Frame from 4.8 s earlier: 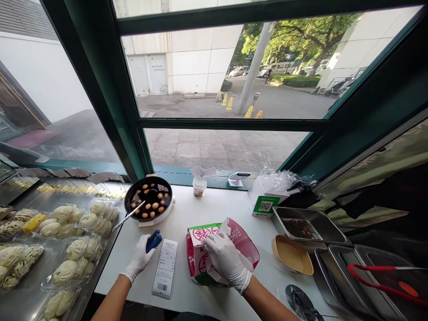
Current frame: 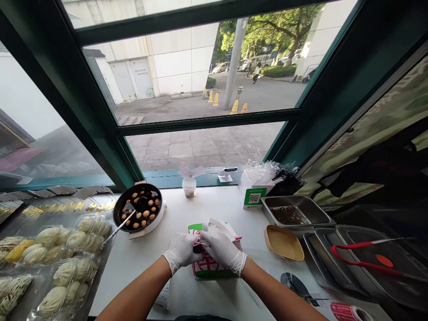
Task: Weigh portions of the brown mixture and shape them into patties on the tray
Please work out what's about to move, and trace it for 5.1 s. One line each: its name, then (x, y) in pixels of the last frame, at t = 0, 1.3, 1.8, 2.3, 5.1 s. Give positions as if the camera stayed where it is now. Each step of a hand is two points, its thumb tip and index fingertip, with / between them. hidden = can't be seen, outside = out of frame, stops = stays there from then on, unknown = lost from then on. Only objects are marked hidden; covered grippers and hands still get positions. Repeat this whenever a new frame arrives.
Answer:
blue stapler: (197, 247) (137, 269) (137, 269) (141, 265) hidden
pink, green and white paper bag: (213, 254) (220, 254) (222, 254) (223, 254) (225, 259)
white printed receipt: (163, 297) (221, 261) (227, 262) (231, 262) (233, 267)
roll of red stickers: (350, 312) (350, 312) (350, 312) (350, 312) outside
left hand: (201, 256)/(199, 245) (215, 268)/(215, 250) (210, 267)/(207, 253) (144, 264)/(138, 257) unknown
right hand: (204, 240)/(205, 244) (228, 236)/(220, 232) (228, 238)/(223, 235) (231, 239)/(227, 237) outside

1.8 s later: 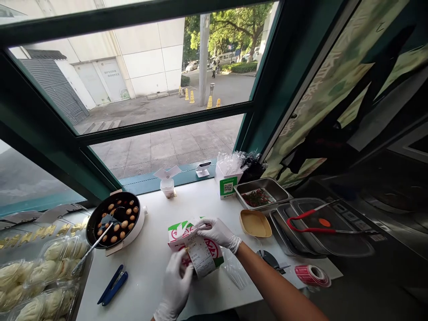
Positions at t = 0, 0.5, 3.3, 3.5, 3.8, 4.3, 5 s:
blue stapler: (113, 285) (121, 279) hidden hidden (140, 290) stops
roll of red stickers: (312, 276) (312, 276) (313, 303) (271, 293) (239, 285) (235, 294) (323, 280)
single red sticker: hidden hidden hidden hidden hidden (231, 284) (185, 261)
left hand: (186, 263)/(183, 250) (124, 277)/(118, 271) unknown
right hand: (198, 232)/(195, 229) (200, 232)/(197, 231) (323, 302)/(305, 293) (285, 298)/(273, 293) (244, 309)/outside (243, 317)/outside (324, 282)/(327, 281)

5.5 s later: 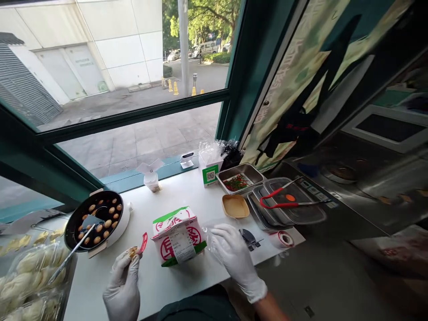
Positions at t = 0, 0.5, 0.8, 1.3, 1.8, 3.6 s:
single red sticker: (143, 243) (173, 226) (177, 224) (180, 219) (179, 222) hidden
left hand: (140, 258)/(138, 254) (169, 244)/(176, 236) (174, 238)/(183, 230) (172, 227)/(180, 218) (176, 235)/(183, 228) (174, 225)/(176, 196)
right hand: (219, 239)/(214, 234) (185, 223)/(179, 224) (185, 221)/(183, 223) (186, 220)/(187, 223) (186, 220)/(188, 224) (178, 219)/(169, 193)

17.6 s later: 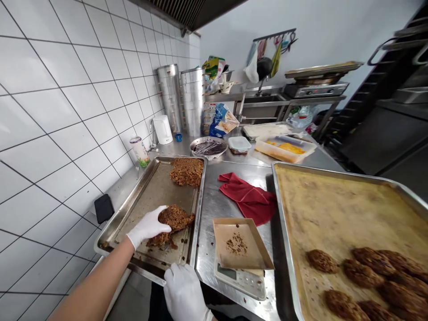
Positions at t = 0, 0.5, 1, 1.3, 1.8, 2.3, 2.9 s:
lump of brown mixture: (171, 223) (165, 213) (166, 225) (167, 216) (170, 211) (176, 212) (172, 216)
left hand: (168, 229)/(169, 208) (156, 204)/(163, 203) (157, 244)/(153, 215) (150, 239)/(155, 215) (163, 208)/(156, 208) (161, 238)/(157, 200) (160, 214)/(165, 210)
right hand: (169, 282)/(167, 283) (171, 260)/(172, 246) (165, 210)/(166, 210) (162, 209)/(165, 203) (166, 201)/(169, 189) (177, 200)/(166, 198) (166, 210)/(165, 200)

